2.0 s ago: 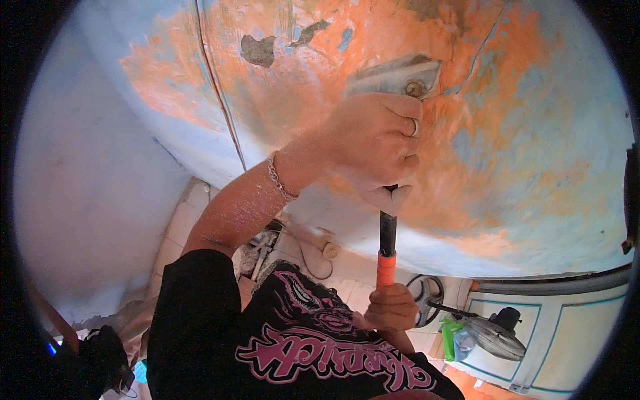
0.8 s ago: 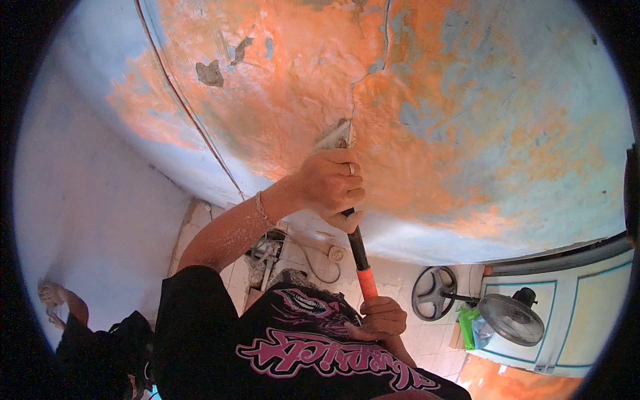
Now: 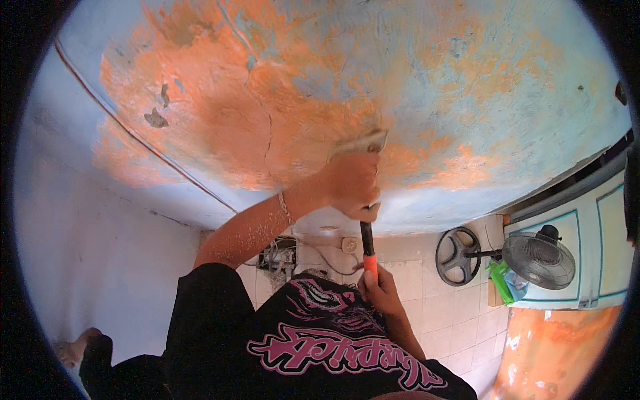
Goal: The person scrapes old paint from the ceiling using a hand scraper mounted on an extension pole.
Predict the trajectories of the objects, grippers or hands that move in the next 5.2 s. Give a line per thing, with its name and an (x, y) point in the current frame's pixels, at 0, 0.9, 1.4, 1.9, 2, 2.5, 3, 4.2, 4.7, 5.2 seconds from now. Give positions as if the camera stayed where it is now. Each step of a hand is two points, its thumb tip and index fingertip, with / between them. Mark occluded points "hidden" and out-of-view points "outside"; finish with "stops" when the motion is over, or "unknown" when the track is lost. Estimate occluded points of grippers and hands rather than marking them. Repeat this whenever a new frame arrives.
long scraper with black and orange handle: (365, 222) (354, 218) (347, 208) (372, 220) (377, 224) (375, 222) (362, 213) (378, 223) (376, 223) (375, 216)
left hand: (369, 207)/(355, 194) (347, 194)/(346, 189) (332, 176)/(331, 167) (339, 165)/(360, 186) (342, 171)/(364, 192) (334, 173)/(356, 194) (313, 165)/(340, 188) (351, 174)/(366, 199) (341, 172)/(361, 195) (338, 162)/(357, 187)
right hand: (364, 273)/(356, 269) (359, 250)/(353, 259) (363, 248)/(358, 265) (392, 254)/(383, 262) (399, 261)/(393, 255) (402, 253)/(393, 252) (391, 249)/(385, 246) (396, 257)/(393, 253) (395, 256)/(392, 251) (394, 246)/(389, 247)

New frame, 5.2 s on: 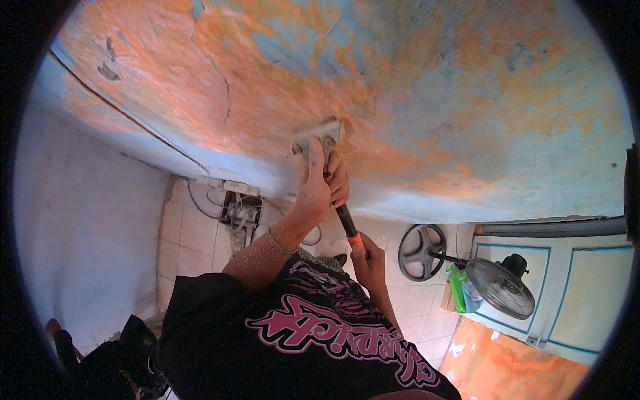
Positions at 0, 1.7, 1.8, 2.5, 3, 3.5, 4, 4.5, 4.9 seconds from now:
long scraper with black and orange handle: (341, 207) (334, 197) (332, 192) (352, 221) (357, 224) (363, 223) (366, 216) (367, 220) (370, 232)
left hand: (311, 140)/(327, 173) (300, 131)/(323, 169) (293, 126)/(319, 164) (339, 151)/(349, 188) (341, 149)/(356, 191) (346, 144)/(361, 189) (335, 130)/(358, 179) (334, 135)/(354, 180) (356, 161)/(367, 197)
right hand: (356, 242)/(351, 239) (349, 234)/(347, 238) (348, 232)/(346, 233) (349, 258)/(352, 259) (357, 256)/(357, 260) (361, 259)/(362, 261) (366, 256)/(370, 258) (370, 264)/(376, 268) (370, 272)/(372, 279)

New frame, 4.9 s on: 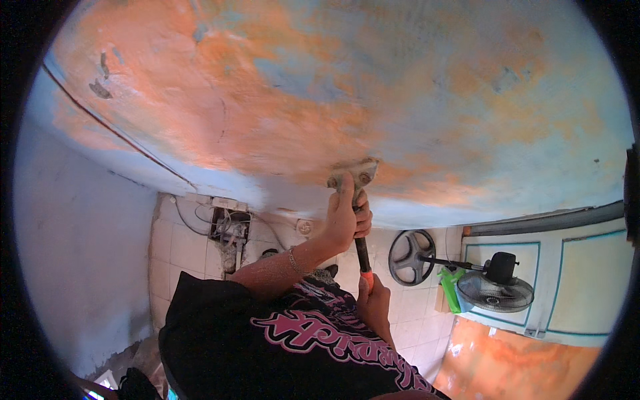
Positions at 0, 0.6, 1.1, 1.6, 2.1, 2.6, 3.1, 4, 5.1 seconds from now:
long scraper with black and orange handle: (360, 239) (356, 244) (348, 221) (366, 223) (332, 218) (314, 225) (311, 228) (260, 210) (206, 178)
left hand: (342, 172)/(354, 206) (343, 183)/(355, 212) (303, 176)/(330, 198) (327, 177)/(352, 200) (286, 175)/(311, 193) (271, 179)/(293, 198) (264, 182)/(286, 197) (211, 164)/(235, 175) (160, 132)/(178, 141)
right hand: (362, 277)/(365, 284) (358, 278)/(360, 283) (365, 252)/(376, 254) (381, 254)/(389, 258) (362, 254)/(366, 239) (344, 264)/(343, 250) (335, 264)/(337, 250) (286, 244)/(288, 232) (247, 224)/(250, 208)

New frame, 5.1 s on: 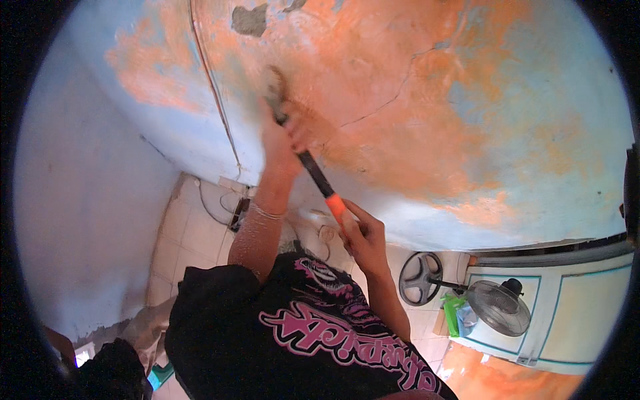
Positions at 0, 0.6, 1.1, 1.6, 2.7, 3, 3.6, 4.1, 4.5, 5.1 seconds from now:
long scraper with black and orange handle: (309, 163) (332, 171) (349, 162) (376, 156) (404, 193) (414, 217) (398, 239) (410, 229) (409, 217) (395, 230)
left hand: (264, 102)/(287, 116) (307, 68)/(333, 106) (338, 46)/(359, 90) (373, 20)/(386, 79) (437, 118)/(432, 155) (441, 154)/(433, 184) (406, 190)/(404, 211) (423, 178)/(421, 203) (428, 161)/(424, 188) (411, 174)/(406, 199)
right hand: (343, 216)/(339, 202) (336, 237)/(331, 237) (350, 233)/(338, 239) (367, 227)/(357, 236) (382, 249)/(362, 259) (403, 262)/(380, 278) (399, 271)/(391, 289) (404, 258)/(396, 275) (401, 250)/(392, 264) (391, 263)/(381, 279)

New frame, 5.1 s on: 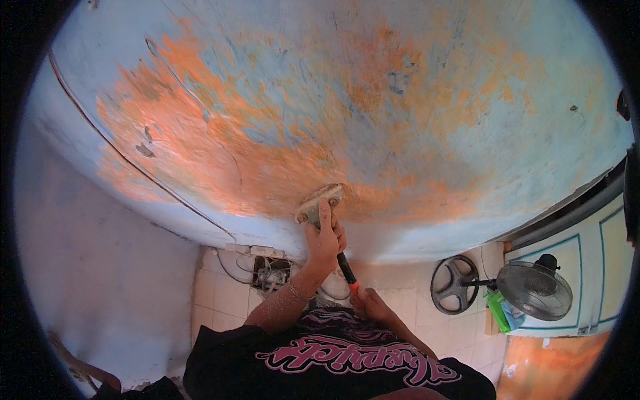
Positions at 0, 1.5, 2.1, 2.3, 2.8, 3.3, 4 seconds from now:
long scraper with black and orange handle: (340, 256) (399, 184) (422, 202) (451, 201) (499, 175) (516, 182) (526, 168)
left hand: (322, 201)/(329, 225) (402, 57)/(409, 106) (468, 198)/(465, 157) (461, 178)/(439, 141) (523, 140)/(494, 100) (533, 139)/(511, 102) (544, 126)/(516, 85)
right hand: (358, 287)/(357, 304) (400, 261)/(375, 271) (432, 276)/(406, 266) (452, 325)/(442, 262) (484, 295)/(486, 250) (506, 294)/(506, 249) (520, 291)/(514, 239)

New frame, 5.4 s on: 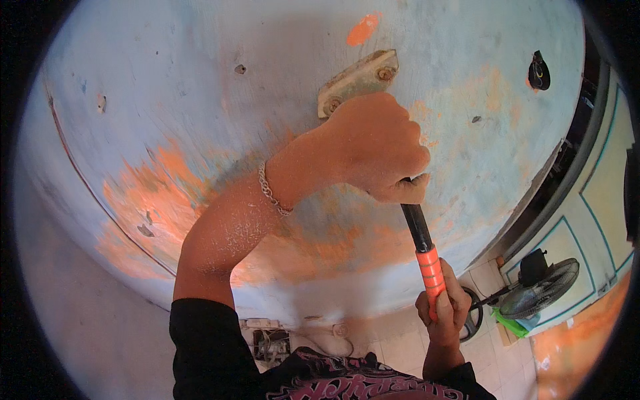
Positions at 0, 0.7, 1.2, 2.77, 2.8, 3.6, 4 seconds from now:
long scraper with black and orange handle: (411, 207) (430, 211) (437, 224) (428, 214) (429, 213) (414, 194) (411, 186)
left hand: (406, 168)/(383, 149) (419, 177)/(393, 172) (422, 191)/(403, 188) (416, 178)/(394, 173) (417, 180)/(396, 176) (414, 165)/(384, 157) (409, 153)/(376, 147)
right hand: (445, 288)/(434, 256) (484, 284)/(469, 260) (494, 287)/(478, 266) (483, 282)/(468, 259) (484, 284)/(468, 260) (475, 276)/(458, 251) (476, 268)/(458, 241)

